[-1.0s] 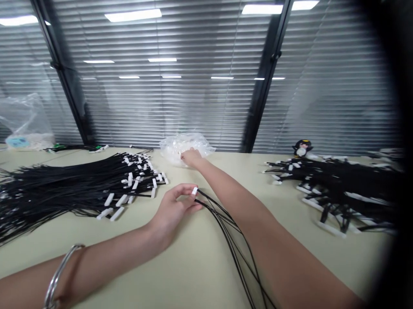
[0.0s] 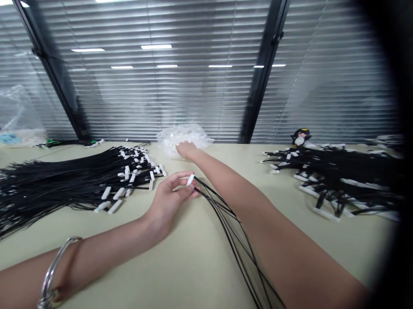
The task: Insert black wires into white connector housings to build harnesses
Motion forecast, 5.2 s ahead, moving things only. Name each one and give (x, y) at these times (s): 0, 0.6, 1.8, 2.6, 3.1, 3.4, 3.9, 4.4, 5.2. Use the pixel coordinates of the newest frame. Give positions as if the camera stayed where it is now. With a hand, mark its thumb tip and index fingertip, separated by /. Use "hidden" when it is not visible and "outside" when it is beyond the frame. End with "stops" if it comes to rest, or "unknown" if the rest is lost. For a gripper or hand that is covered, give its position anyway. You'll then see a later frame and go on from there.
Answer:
black wire bundle with white connector: (223, 215) (231, 217) (255, 212) (261, 247) (247, 244) (254, 241) (253, 241) (259, 245) (270, 244)
white connector housing: hidden hidden (239, 194) (233, 216) (232, 224) (239, 212) (231, 215) (228, 219) (225, 216)
left hand: (198, 184)/(196, 176) (199, 189)/(196, 189) (218, 206)/(213, 195) (235, 238)/(232, 231) (232, 230)/(230, 228) (235, 238)/(231, 226) (232, 227)/(234, 226) (231, 229)/(227, 208) (228, 224)/(225, 213)

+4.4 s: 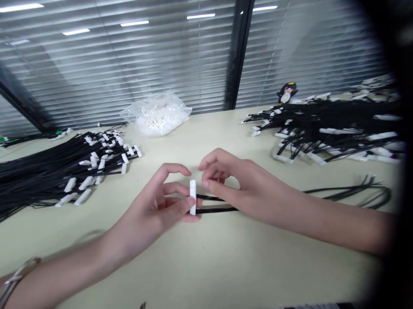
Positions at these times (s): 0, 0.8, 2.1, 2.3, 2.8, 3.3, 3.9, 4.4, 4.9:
black wire bundle with white connector: (223, 209) (233, 206) (217, 210) (218, 212) (225, 218) (229, 218) (211, 215) (251, 216) (250, 214)
white connector housing: (193, 190) (188, 187) (192, 200) (190, 202) (188, 207) (188, 210) (189, 207) (189, 204) (188, 200)
left hand: (195, 199)/(192, 179) (192, 194)/(188, 184) (188, 210)/(190, 202) (185, 210)/(186, 203) (184, 216)/(185, 208) (183, 219)/(185, 211) (185, 216)/(186, 207) (187, 215)/(183, 206) (187, 212)/(181, 200)
right hand: (206, 184)/(201, 177) (206, 189)/(211, 198) (219, 199)/(218, 207) (216, 202)/(211, 211) (210, 207)/(213, 217) (209, 206)/(206, 213) (214, 209)/(217, 214) (226, 165)/(211, 170) (298, 80)/(296, 102)

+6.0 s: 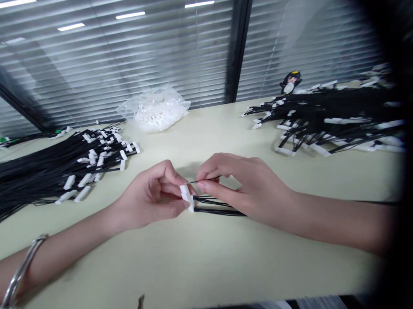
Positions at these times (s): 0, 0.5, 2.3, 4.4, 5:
black wire bundle with white connector: (226, 211) (226, 211) (250, 219) (249, 201) (219, 208)
white connector housing: (185, 192) (186, 192) (191, 208) (186, 187) (188, 190)
left hand: (186, 206)/(179, 190) (186, 204)/(178, 191) (181, 216)/(184, 207) (190, 198)/(181, 187) (190, 201)/(182, 190)

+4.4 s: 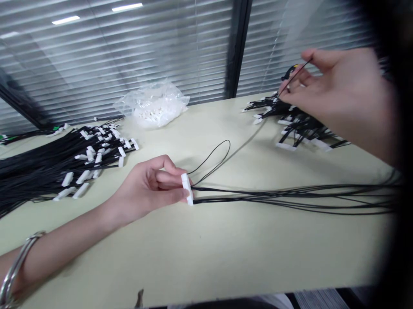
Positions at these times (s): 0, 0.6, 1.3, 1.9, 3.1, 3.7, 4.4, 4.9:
black wire bundle with white connector: (248, 196) (218, 202) (220, 203) (222, 203) (223, 205) (248, 223) (250, 219) (250, 208)
white connector housing: (185, 182) (187, 185) (187, 185) (187, 185) (189, 185) (188, 206) (189, 202) (187, 191)
left hand: (188, 194)/(180, 182) (189, 196)/(181, 186) (188, 195)/(179, 185) (189, 196)/(180, 185) (189, 197)/(187, 187) (183, 214)/(183, 202) (181, 211)/(184, 199) (183, 203)/(181, 191)

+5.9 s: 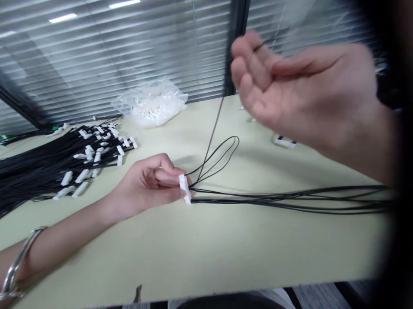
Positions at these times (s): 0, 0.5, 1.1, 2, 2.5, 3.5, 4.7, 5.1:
black wire bundle with white connector: (245, 198) (245, 198) (229, 199) (221, 200) (217, 200) (245, 215) (244, 199) (244, 198)
white connector housing: (183, 182) (183, 181) (182, 179) (183, 179) (184, 179) (183, 194) (179, 179) (179, 178)
left hand: (182, 196)/(177, 182) (182, 194)/(176, 181) (183, 191)/(177, 178) (184, 191)/(180, 179) (184, 191)/(178, 181) (182, 199)/(177, 193) (183, 188)/(174, 178) (182, 187)/(172, 176)
right hand: (268, 75)/(253, 40) (300, 40)/(292, 43) (203, 167)/(206, 170) (204, 170)/(207, 175) (197, 170)/(200, 178) (209, 124)/(201, 142) (214, 145)/(199, 151) (274, 59)/(261, 58)

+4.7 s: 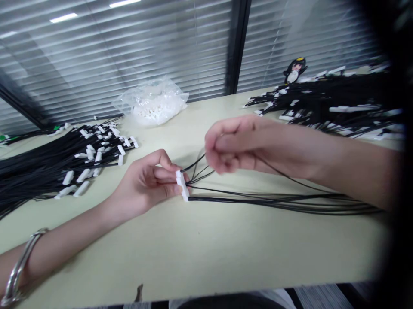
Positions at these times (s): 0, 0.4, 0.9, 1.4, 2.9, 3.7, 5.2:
black wire bundle with white connector: (245, 199) (246, 198) (247, 199) (233, 200) (212, 199) (211, 203) (246, 207)
white connector housing: (180, 179) (180, 177) (180, 177) (181, 178) (184, 179) (188, 183) (184, 194)
left hand: (183, 188)/(174, 178) (183, 187)/(173, 176) (184, 186)/(173, 176) (185, 187)/(175, 176) (185, 188)/(180, 178) (185, 193)/(185, 186) (181, 203)/(175, 195)
right hand: (215, 145)/(200, 151) (276, 57)/(263, 56) (218, 116)/(218, 117) (216, 174)/(219, 172) (208, 177)/(212, 180) (210, 179)/(203, 183) (230, 151)/(224, 155)

